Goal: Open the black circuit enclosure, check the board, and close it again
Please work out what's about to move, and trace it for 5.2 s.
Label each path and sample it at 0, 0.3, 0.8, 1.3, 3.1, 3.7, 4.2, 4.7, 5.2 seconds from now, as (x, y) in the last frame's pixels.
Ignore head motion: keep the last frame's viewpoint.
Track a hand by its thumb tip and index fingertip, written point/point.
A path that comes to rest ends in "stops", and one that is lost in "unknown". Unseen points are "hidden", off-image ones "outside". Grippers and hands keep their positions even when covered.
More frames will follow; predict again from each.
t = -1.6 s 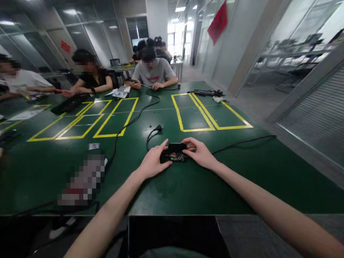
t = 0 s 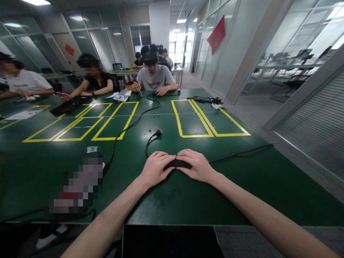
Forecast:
black enclosure lid: (176, 163) (176, 162) (176, 160) (176, 163) (236, 132) (240, 133) (244, 131) (217, 136) (174, 160)
black enclosure base: (176, 166) (176, 166) (176, 165) (176, 167) (235, 135) (234, 137) (235, 138) (213, 144) (175, 174)
circuit board with power cord: hidden hidden hidden hidden hidden (236, 135) (244, 133) (218, 140) (176, 168)
left hand: (174, 167)/(178, 158) (173, 166)/(176, 157) (170, 165)/(173, 159) (175, 169)/(175, 161) (173, 169)/(176, 164) (173, 169)/(176, 165) (173, 169)/(176, 167) (174, 169)/(177, 166) (176, 176)/(173, 166)
right hand: (177, 167)/(173, 160) (177, 166)/(174, 161) (177, 167)/(174, 158) (176, 168)/(173, 161) (234, 134)/(239, 134) (235, 134)/(245, 127) (238, 132)/(242, 131) (209, 144)/(211, 141) (177, 174)/(171, 166)

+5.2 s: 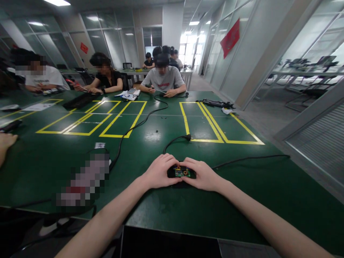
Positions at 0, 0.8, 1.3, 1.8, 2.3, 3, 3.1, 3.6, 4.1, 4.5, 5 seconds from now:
black enclosure lid: (181, 164) (180, 159) (183, 154) (180, 153) stops
black enclosure base: (180, 178) (181, 185) (182, 176) (182, 174) (182, 174) (182, 174) (182, 174) (181, 168) stops
circuit board with power cord: (182, 172) (181, 170) (180, 166) (181, 164) (180, 162) (182, 165) (181, 170) (181, 164) stops
left hand: (181, 180)/(179, 170) (182, 181)/(181, 165) (174, 165)/(174, 165) (174, 162)/(174, 163) (170, 161)/(171, 161) (171, 162)/(171, 164) (170, 167)/(171, 168) (171, 162)/(173, 162) (171, 163)/(174, 165) (170, 166)/(174, 165) (176, 170)/(176, 157)
right hand: (181, 179)/(176, 169) (183, 174)/(179, 168) (186, 169)/(181, 161) (182, 169)/(178, 161) (190, 162)/(186, 158) (193, 164)/(193, 167) (192, 168)/(192, 171) (192, 165)/(190, 165) (191, 167)/(191, 168) (191, 164)/(189, 166) (187, 159)/(182, 158)

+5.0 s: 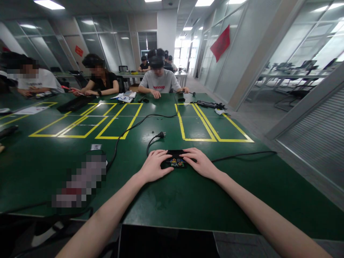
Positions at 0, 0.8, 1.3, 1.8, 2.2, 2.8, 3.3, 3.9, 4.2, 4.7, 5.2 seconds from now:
black enclosure lid: (176, 153) (177, 153) (177, 154) (177, 155) (177, 161) (177, 160) (178, 163) (179, 164) (178, 165) (181, 166) (183, 160)
left hand: (172, 169)/(173, 156) (170, 168)/(171, 147) (170, 168)/(172, 151) (170, 168)/(173, 150) (171, 169)/(173, 163) (172, 167)/(175, 161) (176, 169)/(176, 162) (175, 169)/(178, 161) (174, 170)/(178, 161) (176, 168)/(179, 162) (174, 163)/(179, 153)
right hand: (183, 158)/(178, 157) (182, 157)/(180, 149) (183, 157)/(182, 152) (184, 157)/(182, 153) (184, 169)/(182, 164) (181, 168)/(180, 162) (179, 170)/(179, 164) (180, 170)/(177, 162) (180, 171)/(176, 163) (179, 174)/(178, 162) (181, 164)/(189, 160)

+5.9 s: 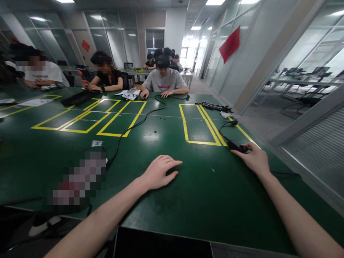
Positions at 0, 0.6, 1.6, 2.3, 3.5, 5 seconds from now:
black enclosure lid: (236, 147) (240, 142) (237, 141) (237, 142) (219, 147) (175, 158)
black enclosure base: (235, 150) (235, 150) (235, 150) (236, 150) (218, 155) (176, 186)
circuit board with power cord: hidden (235, 147) (235, 146) (239, 148) (223, 152) (181, 169)
left hand: (177, 172)/(184, 165) (177, 174)/(180, 173) (176, 174)/(180, 173) (176, 174)/(179, 173) (177, 174)/(180, 171) (178, 188)/(181, 160)
right hand: (230, 149)/(239, 149) (243, 142)/(242, 144) (232, 147)/(236, 148) (231, 148)/(236, 145) (215, 152)/(217, 152) (177, 170)/(175, 167)

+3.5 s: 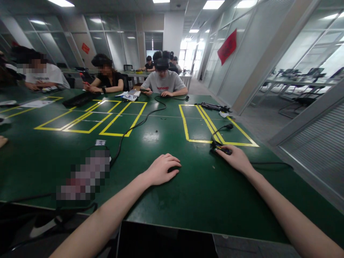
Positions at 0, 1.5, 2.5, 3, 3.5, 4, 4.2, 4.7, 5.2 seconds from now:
black enclosure lid: (219, 145) (177, 155) (178, 156) (178, 153) stops
black enclosure base: (218, 153) (179, 182) (180, 177) (182, 171) stops
circuit board with power cord: (223, 150) (183, 166) (182, 166) (180, 161) (177, 160) (179, 158) (180, 157) (181, 168) (181, 170)
left hand: (178, 171)/(182, 169) (180, 185)/(182, 158) (175, 164)/(175, 165) (172, 158)/(171, 160) (167, 160)/(168, 160) (167, 157)/(169, 158) (168, 157)/(169, 159) (169, 167)/(169, 167) (169, 169)/(170, 169)
right hand: (215, 150)/(217, 151) (179, 168)/(177, 165) (180, 171)/(177, 162) (181, 163)/(180, 154) (194, 160)/(195, 163) (194, 158)/(196, 163) (195, 159)/(197, 164) (197, 167)/(201, 171) (197, 168)/(200, 172)

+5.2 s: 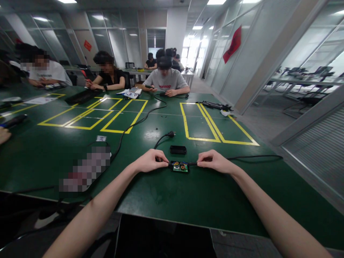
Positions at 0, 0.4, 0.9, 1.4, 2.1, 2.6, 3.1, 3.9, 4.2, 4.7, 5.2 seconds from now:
black enclosure lid: (178, 150) (178, 150) (178, 150) (178, 150) (179, 150) (180, 150) (178, 152) (178, 161) (178, 164) (183, 167) (182, 166)
black enclosure base: (180, 171) (178, 169) (178, 168) (179, 165) (178, 163) (178, 163) (178, 163) (178, 165) (178, 168) (184, 171) (182, 170)
circuit board with power cord: (180, 167) (178, 166) (178, 165) (179, 161) (178, 160) (178, 160) (178, 160) hidden hidden hidden hidden
left hand: (168, 165)/(169, 166) (168, 164)/(168, 165) (166, 164)/(166, 166) (168, 161)/(168, 164) (175, 168)/(175, 152) (173, 167)/(174, 142) (172, 166)/(173, 149) (177, 165)/(175, 162) (181, 170)/(177, 161) (182, 173)/(180, 166) (182, 171)/(179, 165)
right hand: (195, 165)/(199, 169) (193, 168)/(193, 167) (191, 167)/(200, 171) (191, 163)/(197, 167) (187, 154)/(181, 153) (185, 154)/(184, 147) (186, 156)/(183, 152) (179, 167)/(178, 161) (180, 167)/(176, 162) (181, 172)/(179, 166) (180, 171)/(179, 164)

